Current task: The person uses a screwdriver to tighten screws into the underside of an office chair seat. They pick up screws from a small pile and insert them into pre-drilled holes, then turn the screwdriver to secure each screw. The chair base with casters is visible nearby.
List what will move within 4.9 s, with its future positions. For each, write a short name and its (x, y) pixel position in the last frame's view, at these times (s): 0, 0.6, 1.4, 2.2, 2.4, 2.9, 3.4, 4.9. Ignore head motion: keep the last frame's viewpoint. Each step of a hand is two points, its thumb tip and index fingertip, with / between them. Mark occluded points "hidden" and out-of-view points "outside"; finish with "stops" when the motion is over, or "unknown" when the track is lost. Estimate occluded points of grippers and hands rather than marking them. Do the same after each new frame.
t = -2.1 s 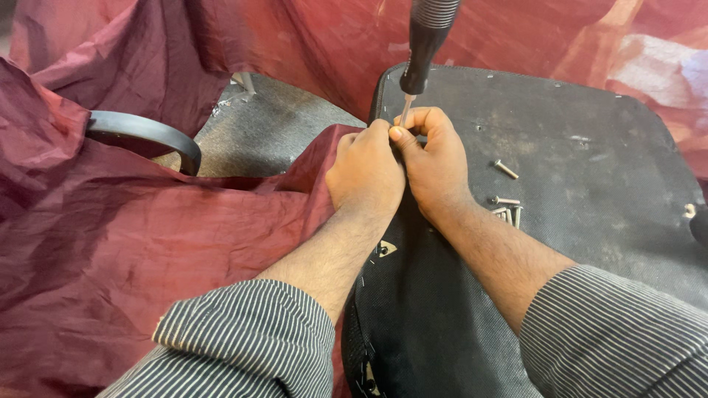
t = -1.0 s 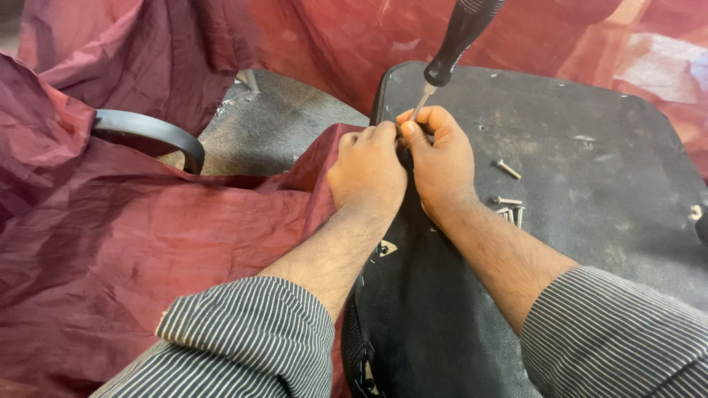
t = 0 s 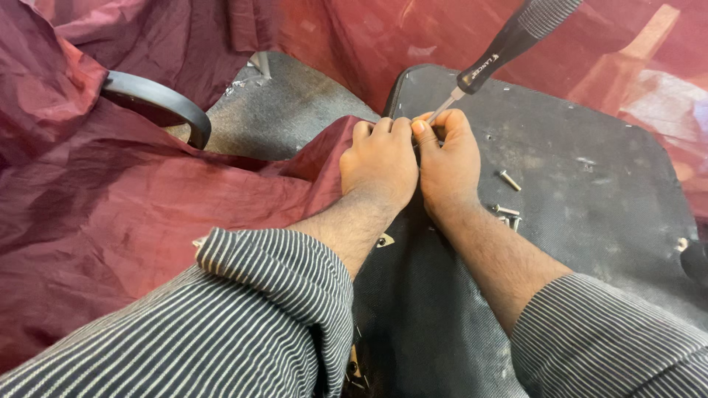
black-handled screwdriver: (487, 66) (480, 62) (483, 60) (471, 56) (472, 57) (468, 53) (452, 53) (452, 55)

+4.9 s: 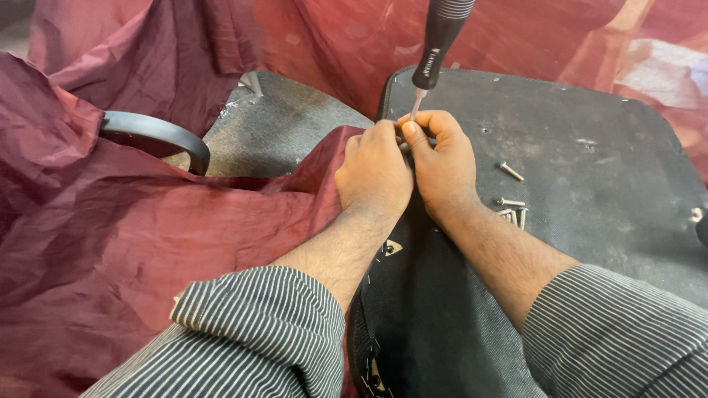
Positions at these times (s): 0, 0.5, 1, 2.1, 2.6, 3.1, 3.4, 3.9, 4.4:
black-handled screwdriver: (431, 61) (413, 58) (451, 63) (459, 68) (438, 66) (452, 66) (444, 63) (438, 66) (449, 63)
left hand: (405, 143)/(394, 138) (397, 141)/(390, 142) (407, 148)/(397, 142) (399, 156)/(391, 136) (399, 148)/(389, 140) (410, 156)/(396, 144) (397, 155)/(394, 141) (399, 146)/(392, 141) (407, 153)/(396, 143)

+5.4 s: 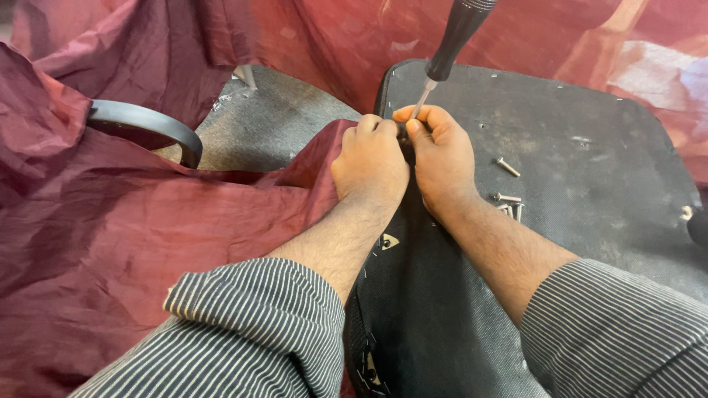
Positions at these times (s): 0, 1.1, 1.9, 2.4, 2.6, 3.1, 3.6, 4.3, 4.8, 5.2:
black-handled screwdriver: (446, 53) (455, 54) (443, 55) (438, 57) (430, 60) (417, 52) (430, 55) (452, 60) (450, 60) (432, 61)
right hand: (408, 122)/(398, 115) (405, 121)/(410, 121) (402, 126)/(407, 123) (402, 123)/(406, 123) (397, 126)/(406, 127) (404, 123)/(404, 117) stops

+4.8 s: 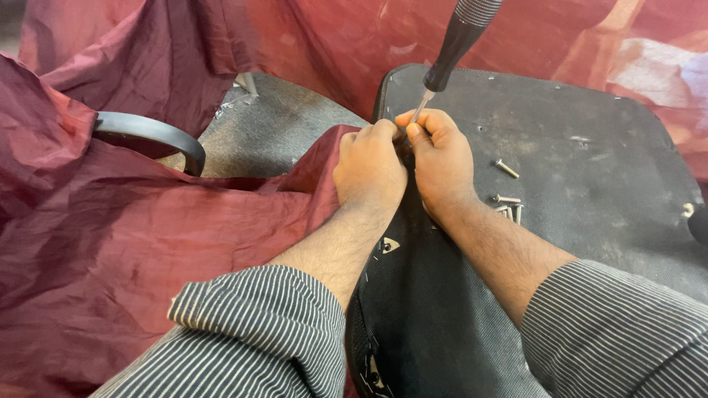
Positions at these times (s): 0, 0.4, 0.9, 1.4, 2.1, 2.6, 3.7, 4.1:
black-handled screwdriver: (445, 62) (427, 64) (428, 62) (429, 59) (440, 65) (434, 57) (450, 65) (461, 59)
left hand: (398, 151)/(396, 139) (397, 143)/(391, 139) (408, 145)/(393, 137) (397, 144)/(394, 138) (403, 147)/(393, 138) (399, 143)/(392, 143) (398, 143)/(393, 140) (397, 133)/(392, 129)

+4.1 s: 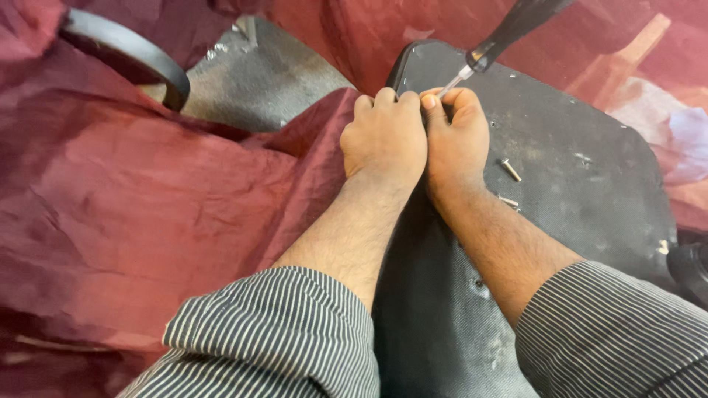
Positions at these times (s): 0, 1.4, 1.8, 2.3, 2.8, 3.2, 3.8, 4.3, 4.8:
black-handled screwdriver: (497, 44) (501, 32) (489, 35) (473, 34) (479, 38) (462, 35) (469, 40) (479, 31) (475, 25)
left hand: (415, 116)/(409, 112) (408, 118)/(403, 109) (410, 114)/(401, 110) (412, 115)/(406, 111) (414, 122)/(405, 115) (409, 118)/(406, 114) (402, 125)/(407, 109) (422, 127)/(413, 113) (425, 133)/(416, 117)
right hand: (427, 98)/(426, 103) (427, 92)/(420, 94) (423, 98)/(422, 102) (422, 99)/(417, 98) (423, 101)/(421, 102) (416, 107)/(420, 101) (423, 103)/(427, 103) (438, 64)/(479, 18) (480, 6)/outside

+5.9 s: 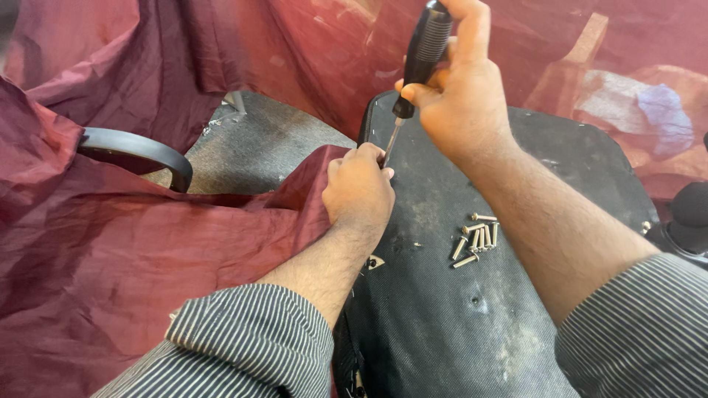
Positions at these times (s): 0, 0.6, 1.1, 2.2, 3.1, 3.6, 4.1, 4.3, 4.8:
black-handled screwdriver: (410, 90) (399, 92) (392, 90) (404, 86) (403, 89) (397, 97) (520, 158) (565, 192) (558, 210)
silver screw: (476, 183) (476, 183) (476, 183) (476, 183) (476, 183) (476, 183) (476, 183) (476, 183) (448, 171)
left hand: (390, 174)/(382, 163) (387, 173)/(379, 161) (387, 172)/(378, 160) (366, 177)/(378, 155) (383, 168)/(379, 161) (378, 173)/(378, 163) (403, 169)/(418, 154) (448, 176)/(454, 155) (440, 172)/(445, 163)
right hand: (409, 88)/(444, 15) (394, 101)/(418, 10) (389, 101)/(406, 1) (400, 94)/(429, 3) (395, 106)/outside (390, 115)/(422, 7) (531, 159)/(572, 157) (585, 193)/(587, 193) (578, 212)/(600, 206)

